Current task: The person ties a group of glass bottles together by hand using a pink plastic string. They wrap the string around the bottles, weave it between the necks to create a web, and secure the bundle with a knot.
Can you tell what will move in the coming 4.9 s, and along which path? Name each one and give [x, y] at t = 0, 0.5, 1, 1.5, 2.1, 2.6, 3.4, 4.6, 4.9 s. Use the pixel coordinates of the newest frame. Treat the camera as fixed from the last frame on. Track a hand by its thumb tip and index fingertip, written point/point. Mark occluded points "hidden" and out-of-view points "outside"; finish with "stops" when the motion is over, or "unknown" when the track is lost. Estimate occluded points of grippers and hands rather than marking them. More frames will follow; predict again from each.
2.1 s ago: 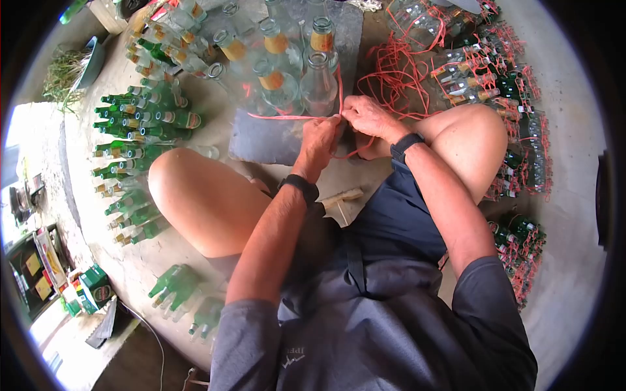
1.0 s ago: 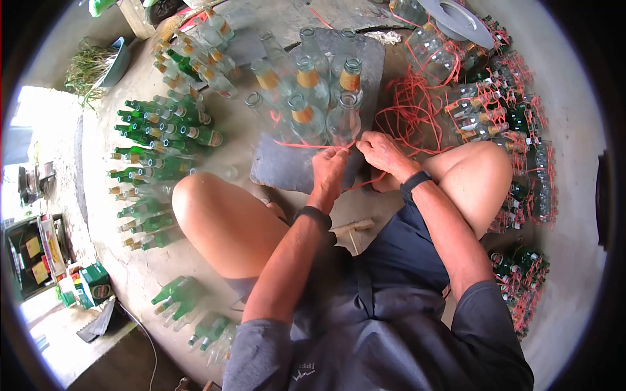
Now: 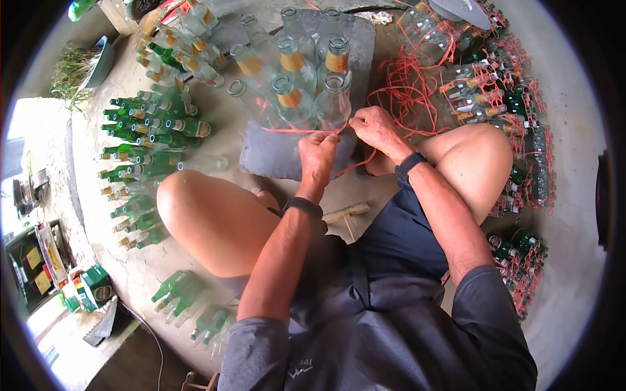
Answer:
left hand: [336, 133]/[336, 135] [334, 136]/[336, 138] [340, 138]/[345, 145] [349, 140]/[353, 145] [347, 140]/[348, 142] [334, 139]/[345, 143] [335, 139]/[338, 140] [344, 134]/[343, 135] [345, 134]/[341, 134]
right hand: [356, 121]/[360, 126] [357, 121]/[363, 126] [355, 136]/[355, 143] [355, 152]/[356, 160] [344, 131]/[350, 138] [342, 134]/[341, 138] stops

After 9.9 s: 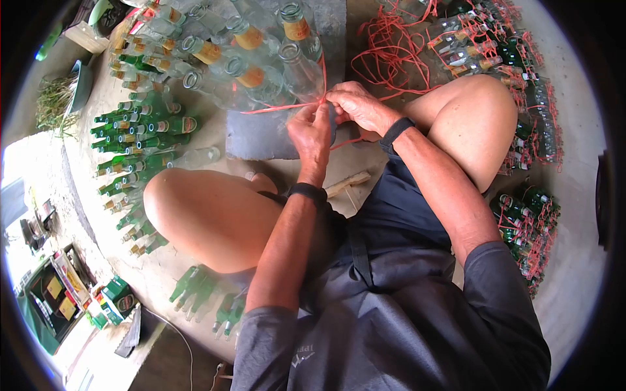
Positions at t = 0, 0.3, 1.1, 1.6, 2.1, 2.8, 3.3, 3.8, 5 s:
left hand: [323, 105]/[324, 107] [322, 106]/[322, 108] [323, 102]/[326, 102] [323, 103]/[327, 103] [323, 105]/[326, 109] [319, 107]/[327, 115] [325, 110]/[327, 122] [327, 111]/[333, 120] [162, 86]/[170, 82]
right hand: [324, 94]/[324, 104] [324, 94]/[327, 104] [328, 95]/[330, 105] [328, 95]/[326, 104] [325, 92]/[329, 106] [329, 98]/[330, 110] [323, 102]/[323, 109] [322, 103]/[326, 112] [308, 27]/outside

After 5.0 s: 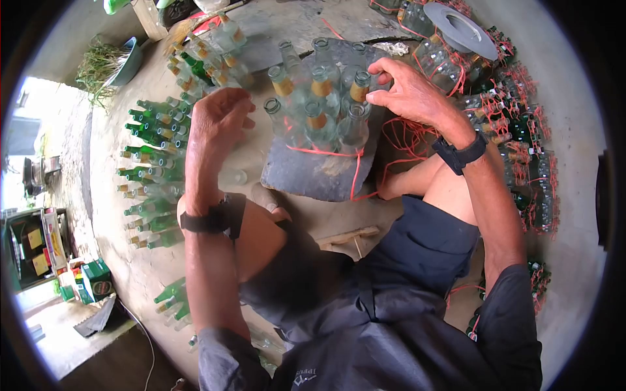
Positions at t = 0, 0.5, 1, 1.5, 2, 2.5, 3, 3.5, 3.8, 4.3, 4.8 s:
left hand: [249, 99]/[252, 98] [283, 86]/[275, 81] [323, 118]/[313, 105] [329, 126]/[320, 111] [330, 130]/[319, 116] [328, 132]/[318, 120] [322, 133]/[315, 121] [322, 134]/[315, 123] stops
right hand: [371, 93]/[373, 69] [363, 68]/[364, 61] [327, 53]/[322, 34] [320, 60]/[325, 45] [321, 54]/[326, 40] [323, 52]/[324, 39] [327, 49]/[331, 37] [329, 47]/[331, 33] [330, 49]/[331, 33] [328, 48]/[330, 30] [322, 49]/[325, 30]

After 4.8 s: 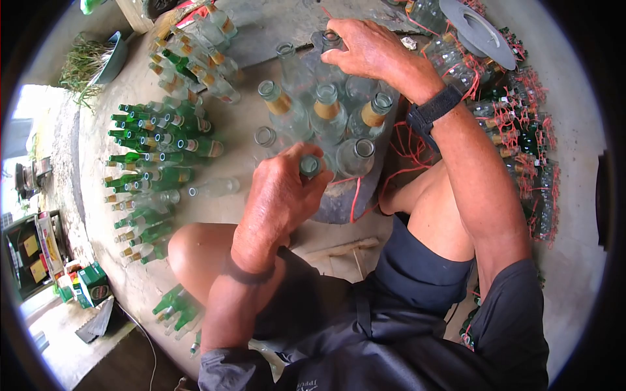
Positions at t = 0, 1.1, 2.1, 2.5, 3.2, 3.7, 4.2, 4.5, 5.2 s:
bundle of clear glass bottles: [325, 118] [317, 120] [317, 132] [313, 136] [309, 128] [322, 131] stops
clear unlabeled glass bottle: [218, 187] [218, 187] [218, 187] [218, 187] [217, 188] [201, 186] [116, 145] [85, 122] [337, 29]
left hand: [324, 174]/[316, 155] [326, 176]/[317, 155] [296, 192]/[285, 156] [102, 201]/[109, 173] [206, 190]/[196, 183] [180, 186]/[173, 186] [73, 191]/[57, 181] unknown
right hand: [328, 54]/[333, 28] [321, 119]/[326, 101] [319, 134]/[329, 98] [317, 134]/[336, 105] [311, 139]/[329, 101] [310, 70]/[337, 80] [188, 156]/[132, 51] [158, 151]/[77, 63] outside

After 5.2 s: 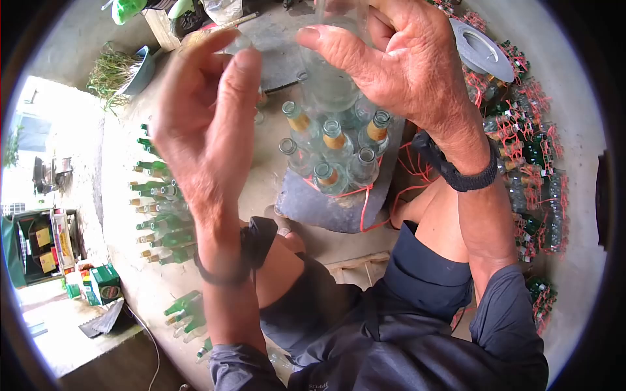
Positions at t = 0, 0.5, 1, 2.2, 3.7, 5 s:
clear unlabeled glass bottle: [335, 64] [343, 72] [339, 85] [335, 97] [335, 105] [333, 120]
left hand: [253, 55]/[233, 36] [289, 101]/[282, 88] [306, 111]/[296, 94] [338, 137]/[325, 121] [339, 135]/[325, 121] [316, 129]/[301, 110]
right hand: [309, 36]/[340, 10] [329, 49]/[351, 36] [321, 72]/[337, 51] [329, 103]/[338, 84] [330, 99]/[332, 85] [359, 214]/[372, 211]

